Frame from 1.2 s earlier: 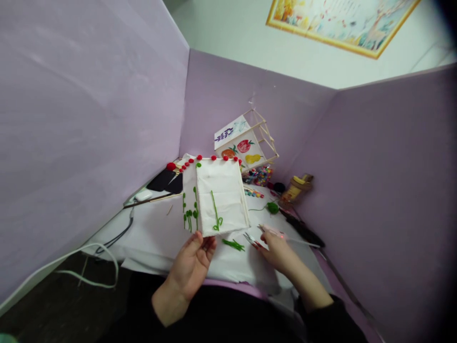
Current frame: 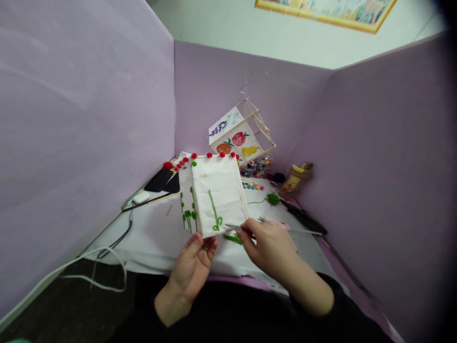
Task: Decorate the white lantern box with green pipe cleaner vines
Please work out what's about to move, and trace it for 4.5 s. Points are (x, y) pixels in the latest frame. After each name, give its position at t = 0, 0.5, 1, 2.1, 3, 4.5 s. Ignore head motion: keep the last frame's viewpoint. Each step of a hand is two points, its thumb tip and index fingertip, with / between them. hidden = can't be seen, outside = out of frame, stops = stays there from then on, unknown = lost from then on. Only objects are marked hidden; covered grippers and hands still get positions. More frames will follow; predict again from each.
orange thread snips: (239, 230) (236, 229) (236, 229) (234, 229) (233, 228) (249, 245)
right hand: (240, 231)/(244, 235) (238, 231)/(243, 235) (239, 229)/(244, 234) (237, 227)/(242, 232) (237, 227)/(243, 231) (248, 245)/(251, 256)

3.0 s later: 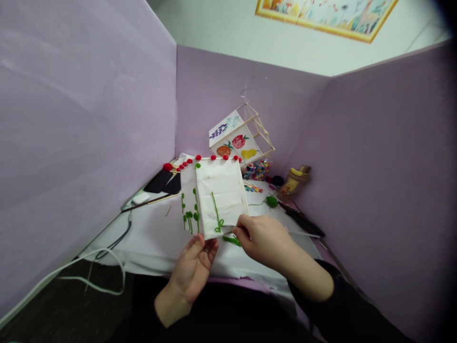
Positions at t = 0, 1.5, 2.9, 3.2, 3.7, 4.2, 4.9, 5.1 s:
orange thread snips: (233, 230) (249, 246) (254, 259) (237, 263) (238, 250) (282, 231) (245, 263) (245, 266)
left hand: (204, 236)/(203, 234) (204, 235)/(201, 234) (204, 234)/(202, 235) (203, 237)/(202, 235) (204, 238)/(202, 235) (207, 236)/(204, 238) (209, 239)/(206, 241) (210, 240)/(207, 242)
right hand: (237, 228)/(243, 232) (248, 246)/(251, 257) (246, 250)/(244, 247) (233, 255)/(230, 254) (233, 246)/(231, 245) (268, 225)/(265, 238) (238, 245)/(233, 257) (238, 245)/(231, 259)

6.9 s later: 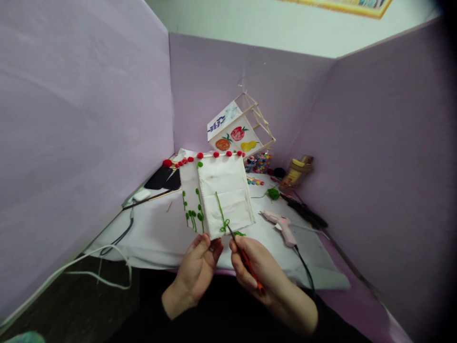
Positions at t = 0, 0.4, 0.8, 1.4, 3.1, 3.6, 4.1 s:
white lantern box with red pom-poms and green vines: (216, 195) (216, 194) (210, 189) (207, 187) (205, 185) stops
orange thread snips: (244, 257) (234, 272) (269, 234) (248, 221) (257, 227) stops
left hand: (210, 236)/(206, 237) (208, 235)/(206, 235) (198, 228)/(199, 227) (193, 226)/(194, 223) (194, 228)/(197, 222) stops
right hand: (236, 235)/(231, 251) (228, 266)/(231, 283) (267, 227)/(265, 221) (253, 229)/(245, 215) (319, 279)/(306, 277) (316, 303)/(295, 291) (325, 290)/(303, 270)

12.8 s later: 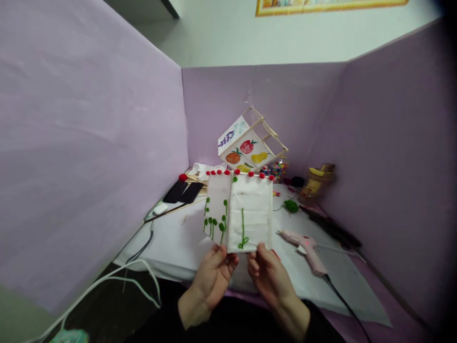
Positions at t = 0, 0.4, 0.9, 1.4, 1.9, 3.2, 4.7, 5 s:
white lantern box with red pom-poms and green vines: (239, 211) (230, 207) (227, 204) (226, 205) (231, 195) (232, 204) (224, 205) (222, 205)
left hand: (226, 246)/(224, 247) (211, 241)/(209, 239) (211, 240)/(211, 236) (215, 245)/(213, 240) (214, 226)/(214, 222) (213, 237)/(214, 234) (209, 244)/(205, 225) (207, 244)/(204, 225)
right hand: (258, 241)/(256, 252) (242, 264)/(240, 266) (261, 249)/(257, 250) (257, 246)/(255, 250) (264, 233)/(267, 239) (247, 251)/(242, 250) (313, 244)/(311, 248) (317, 243)/(306, 239)

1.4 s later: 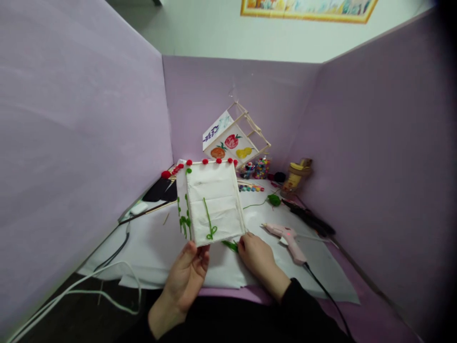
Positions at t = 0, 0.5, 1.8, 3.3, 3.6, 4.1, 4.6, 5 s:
white lantern box with red pom-poms and green vines: (210, 201) (214, 190) (216, 200) (207, 201) (205, 201) stops
left hand: (197, 244)/(194, 238) (197, 223)/(196, 220) (195, 236)/(196, 232) (190, 243)/(187, 224) stops
right hand: (241, 242)/(240, 246) (248, 228)/(251, 234) (230, 247)/(224, 247) (294, 236)/(292, 241) (298, 235)/(288, 232) (288, 229)/(288, 234) (262, 228)/(255, 226) (292, 238)/(297, 237)

